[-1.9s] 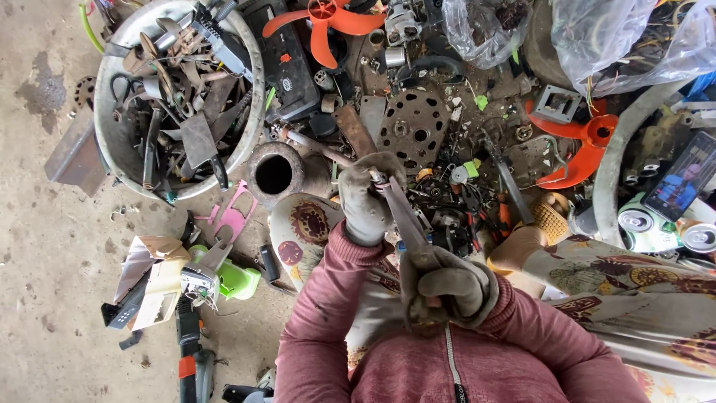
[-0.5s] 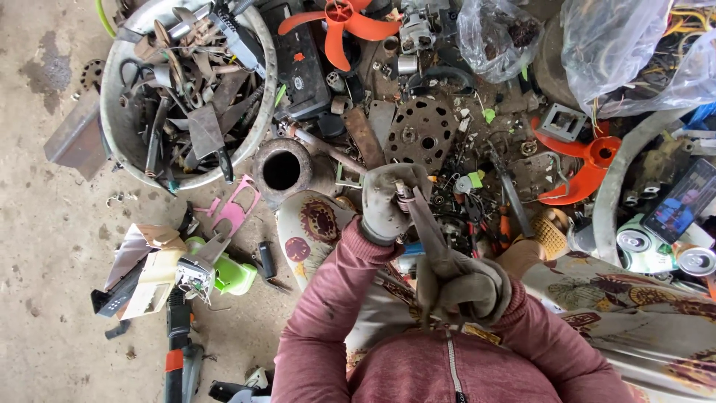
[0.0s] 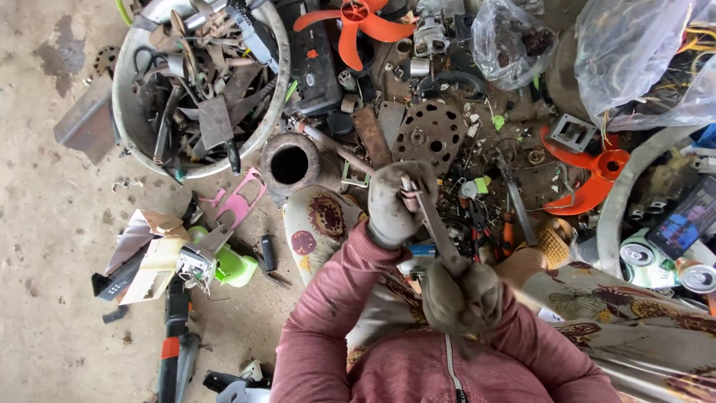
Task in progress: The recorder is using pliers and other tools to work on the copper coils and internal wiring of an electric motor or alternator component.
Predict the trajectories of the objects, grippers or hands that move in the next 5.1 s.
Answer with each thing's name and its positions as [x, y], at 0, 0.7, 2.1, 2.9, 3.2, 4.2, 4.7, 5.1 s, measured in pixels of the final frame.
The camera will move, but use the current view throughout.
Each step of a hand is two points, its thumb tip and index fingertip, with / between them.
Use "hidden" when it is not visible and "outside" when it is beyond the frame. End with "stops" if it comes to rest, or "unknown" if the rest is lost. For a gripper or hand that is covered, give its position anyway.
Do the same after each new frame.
copper coil on metal core: [409, 196] [397, 179] [410, 193] [410, 176] [409, 175] [440, 188] [467, 208] [467, 207]
large rusty metal shears: [446, 249] [445, 221] [443, 236] [463, 195] [461, 198] hidden hidden hidden
pliers with red and black handles: [475, 232] [475, 232] [475, 232] hidden hidden hidden hidden [499, 245]
left hand: [389, 180]/[421, 186] [383, 160]/[393, 155] [415, 178]/[402, 164] [382, 162]/[405, 151] [394, 168]/[402, 151] [426, 187]/[434, 170] [451, 212]/[468, 185] [444, 207]/[461, 182]
right hand: [479, 295]/[463, 309] [444, 264]/[429, 243] [452, 276]/[437, 284] [460, 209]/[482, 180] [457, 211]/[475, 184] [456, 244]/[463, 232] [486, 263]/[497, 225] [493, 247]/[490, 243]

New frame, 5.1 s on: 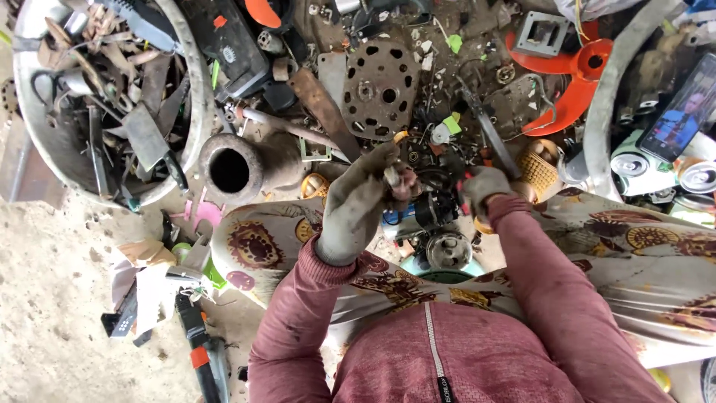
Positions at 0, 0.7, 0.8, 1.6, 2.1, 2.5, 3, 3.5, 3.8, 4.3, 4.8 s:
copper coil on metal core: [401, 181] [361, 186] [360, 186] [367, 186] [354, 162] [360, 166] [366, 163] [363, 194] [365, 193] [358, 207] [360, 202]
pliers with red and black handles: [465, 193] [509, 114] [512, 127] [497, 161] [435, 153] [427, 153] [422, 152] [411, 198] [423, 197] [416, 207] [407, 208]
left hand: [372, 191]/[391, 152] [340, 175]/[377, 143] [339, 176]/[376, 144] [359, 189]/[363, 156] [354, 180]/[348, 156] [364, 181]/[358, 164] [348, 151]/[362, 139] [342, 188]/[365, 166] [336, 210]/[364, 154] [329, 191]/[363, 186] [329, 187]/[367, 185]
right hand: [469, 187]/[466, 183] [500, 143]/[501, 114] [506, 155]/[502, 123] [450, 195]/[440, 161] [460, 158]/[452, 106] [451, 137]/[454, 96] [434, 161]/[441, 133] [394, 226]/[391, 213] [391, 245]/[387, 222] [389, 249]/[389, 235] [391, 262]/[384, 256]

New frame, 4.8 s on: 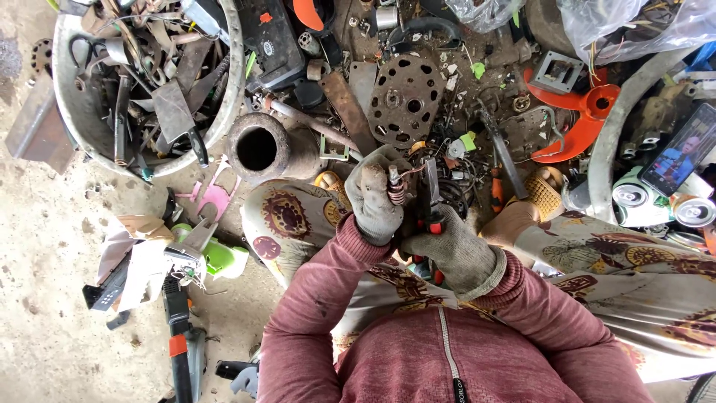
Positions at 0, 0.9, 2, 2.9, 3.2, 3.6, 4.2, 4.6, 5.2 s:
copper coil on metal core: [395, 188] [403, 154] [403, 154] [388, 148] [382, 150] [394, 143] [399, 132] [405, 138] [412, 157]
pliers with red and black handles: [434, 204] [498, 171] [475, 137] [526, 117] [493, 184] [485, 185] [448, 203] [442, 183] [447, 192]
left hand: [371, 167]/[401, 175] [394, 176]/[390, 120] [406, 160]/[404, 128] [362, 139]/[383, 132] [352, 136]/[370, 127] [364, 124]/[387, 141] [387, 148]/[392, 117] [401, 161]/[398, 140] [410, 176]/[405, 153]
right hand: [411, 255]/[404, 248] [491, 185]/[493, 153] [690, 1]/[655, 3] [514, 133]/[536, 105] [476, 242]/[455, 224] [456, 210]/[438, 214] [451, 242]/[419, 233] [427, 227]/[419, 214] [429, 224]/[420, 204]

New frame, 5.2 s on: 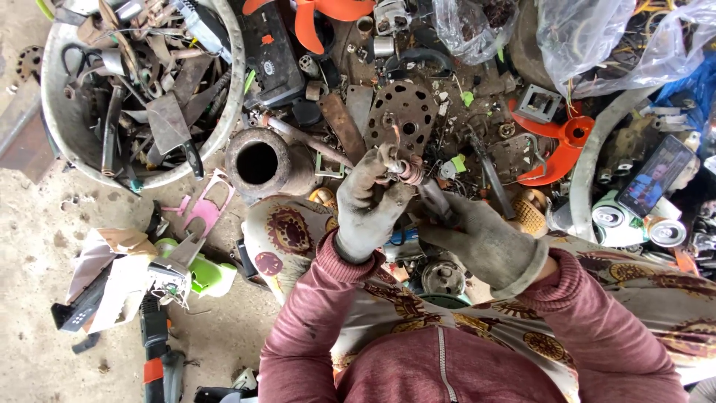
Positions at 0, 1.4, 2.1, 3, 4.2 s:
pliers with red and black handles: [440, 206] [475, 172] [478, 175] [485, 180] [506, 186]
left hand: [407, 188]/[403, 167] [414, 197]/[421, 157] [407, 193]/[411, 142] [396, 187]/[383, 133] [401, 185]/[386, 144]
right hand: [423, 236]/[414, 217] [430, 194]/[432, 173] [431, 195]/[436, 168] [434, 205]/[445, 168] [445, 193]/[466, 172]

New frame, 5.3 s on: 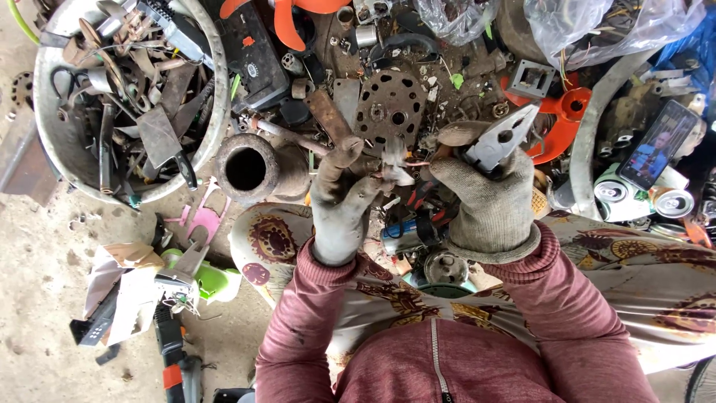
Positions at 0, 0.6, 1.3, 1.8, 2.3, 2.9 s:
copper coil on metal core: [395, 166] [418, 162] [422, 209] [419, 218] [414, 185] [402, 194]
pliers with red and black handles: [488, 154] [475, 147] [464, 162] [461, 165] [459, 167] [445, 174]
left hand: [372, 184]/[358, 144] [384, 200]/[371, 169] [425, 242]/[398, 212] [418, 233]/[402, 204] [390, 194]/[369, 152] [383, 180]/[384, 149]
right hand: [439, 172]/[449, 141] [458, 183]/[454, 134] [441, 243]/[453, 218] [431, 251]/[437, 221] [429, 192]/[424, 173] [427, 190]/[408, 168]

